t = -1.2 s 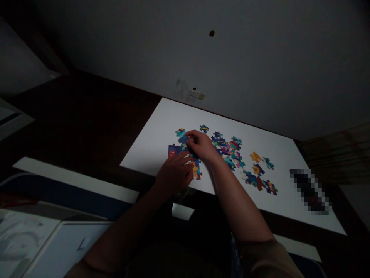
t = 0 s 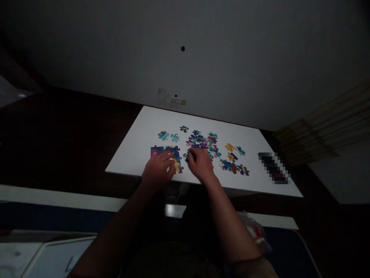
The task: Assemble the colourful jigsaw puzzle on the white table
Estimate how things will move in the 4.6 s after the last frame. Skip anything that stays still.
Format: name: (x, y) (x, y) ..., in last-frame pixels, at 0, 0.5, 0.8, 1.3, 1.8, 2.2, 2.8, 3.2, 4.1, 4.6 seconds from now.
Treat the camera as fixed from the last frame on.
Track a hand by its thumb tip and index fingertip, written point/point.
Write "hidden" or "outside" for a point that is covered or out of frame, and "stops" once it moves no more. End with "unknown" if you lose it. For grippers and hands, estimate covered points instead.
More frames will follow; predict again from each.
dark blue puzzle piece: (187, 157) (186, 158) (185, 159) (186, 158) (185, 159) (185, 158) (192, 157) (197, 157) stops
blue puzzle piece with yellow streak: (184, 129) (184, 129) (184, 129) (184, 129) (184, 129) (184, 129) (184, 129) (183, 130) (181, 152) (179, 156)
left hand: (171, 164)/(176, 164) (170, 163)/(174, 165) (170, 163)/(174, 165) (170, 163)/(174, 165) (171, 163)/(175, 164) (171, 163)/(176, 164) (171, 163)/(175, 165) (170, 163)/(174, 164) (169, 163)/(173, 161) (164, 164)/(169, 160)
right hand: (191, 155)/(187, 151) (190, 155)/(185, 154) (189, 157)/(184, 157) (191, 157)/(187, 157) (190, 157)/(187, 158) (185, 159)/(182, 155) (193, 153)/(188, 151) (183, 132)/(183, 126) (181, 153)/(179, 151) (183, 156)/(175, 154)

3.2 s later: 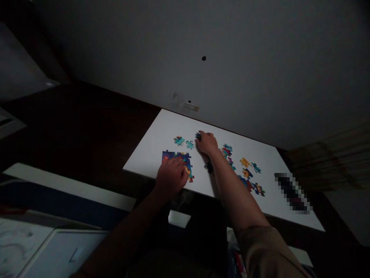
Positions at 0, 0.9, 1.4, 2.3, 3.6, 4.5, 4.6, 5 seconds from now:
blue puzzle piece with yellow streak: (198, 137) (196, 159) (192, 162) stops
left hand: (183, 169)/(187, 170) (182, 169)/(185, 167) (177, 169)/(182, 166) (180, 168)/(182, 162) stops
right hand: (198, 139)/(199, 132) (195, 160)/(193, 158) (196, 163)/(189, 160) (227, 188)/(221, 182) (255, 185)/(252, 182) (240, 184)/(236, 177) (239, 185)/(234, 177) (239, 186)/(232, 179)

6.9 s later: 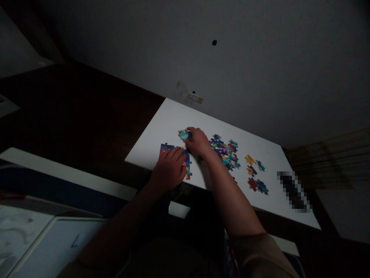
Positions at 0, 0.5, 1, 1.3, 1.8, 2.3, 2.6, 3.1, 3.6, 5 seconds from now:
turquoise puzzle piece with red patch: (184, 134) (192, 143) (201, 153) (198, 156) stops
left hand: (183, 165)/(188, 158) (183, 165)/(187, 157) (182, 164)/(186, 157) (182, 164)/(186, 156) (183, 164)/(187, 157) (183, 165)/(187, 159) (183, 165)/(188, 159) (184, 165)/(188, 159) (182, 164)/(186, 158) (161, 159)/(167, 154)

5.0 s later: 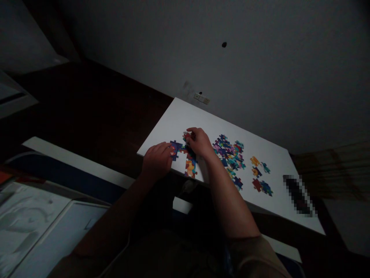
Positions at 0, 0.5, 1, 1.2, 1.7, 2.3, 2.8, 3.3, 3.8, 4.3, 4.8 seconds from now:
reddish-brown puzzle piece: (188, 137) (186, 154) (185, 157) (185, 157) (184, 157) (183, 156) (184, 156) (189, 152) stops
left hand: (170, 154)/(175, 150) (170, 154)/(176, 150) (170, 154)/(177, 150) (170, 155)/(177, 150) (171, 153)/(177, 150) (171, 153)/(176, 150) (170, 153)/(175, 150) (178, 164)/(184, 154) (179, 164)/(185, 153) (183, 161)/(183, 147) (173, 143)/(171, 134)
right hand: (188, 137)/(186, 131) (185, 154)/(187, 154) (191, 154)/(183, 154) (194, 156)/(185, 152) (188, 157)/(184, 154) (185, 157)/(182, 153) (183, 161)/(182, 156) (208, 165)/(202, 167) (207, 167)/(201, 169) (203, 169)/(200, 173) (199, 171)/(203, 180)

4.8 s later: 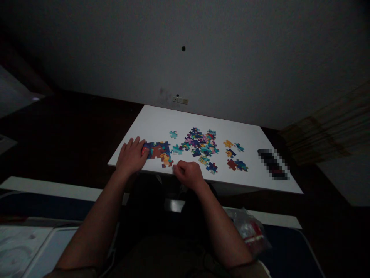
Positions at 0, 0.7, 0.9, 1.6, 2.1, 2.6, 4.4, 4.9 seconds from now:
reddish-brown puzzle piece: (232, 164) (232, 164) (231, 164) (220, 161) (220, 161) (221, 161) hidden (169, 161)
right hand: (174, 167)/(179, 175) (222, 173)/(220, 173) (229, 172)/(225, 168) (217, 164)/(213, 160) (217, 164)/(215, 159) (217, 163)/(214, 157) unknown

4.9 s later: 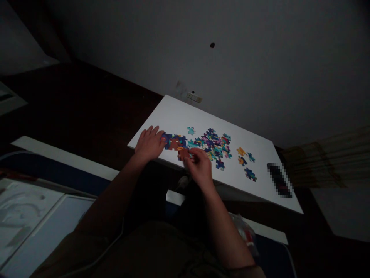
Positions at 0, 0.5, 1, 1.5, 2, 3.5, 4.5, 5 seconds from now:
reddish-brown puzzle piece: (184, 154) (174, 153) (172, 153) (171, 153) (171, 154) hidden hidden hidden
left hand: (164, 139)/(164, 132) (164, 139)/(164, 132) (164, 140)/(164, 133) (163, 139)/(164, 132) (164, 139)/(164, 132) (172, 168)/(182, 154) (172, 166)/(178, 154) (174, 164)/(180, 153)
right hand: (186, 157)/(186, 153) (175, 160)/(169, 155) (174, 160)/(168, 155) (175, 161)/(171, 153) (173, 163)/(170, 153) (180, 170)/(173, 163) (180, 170)/(174, 163) (180, 168)/(176, 162)

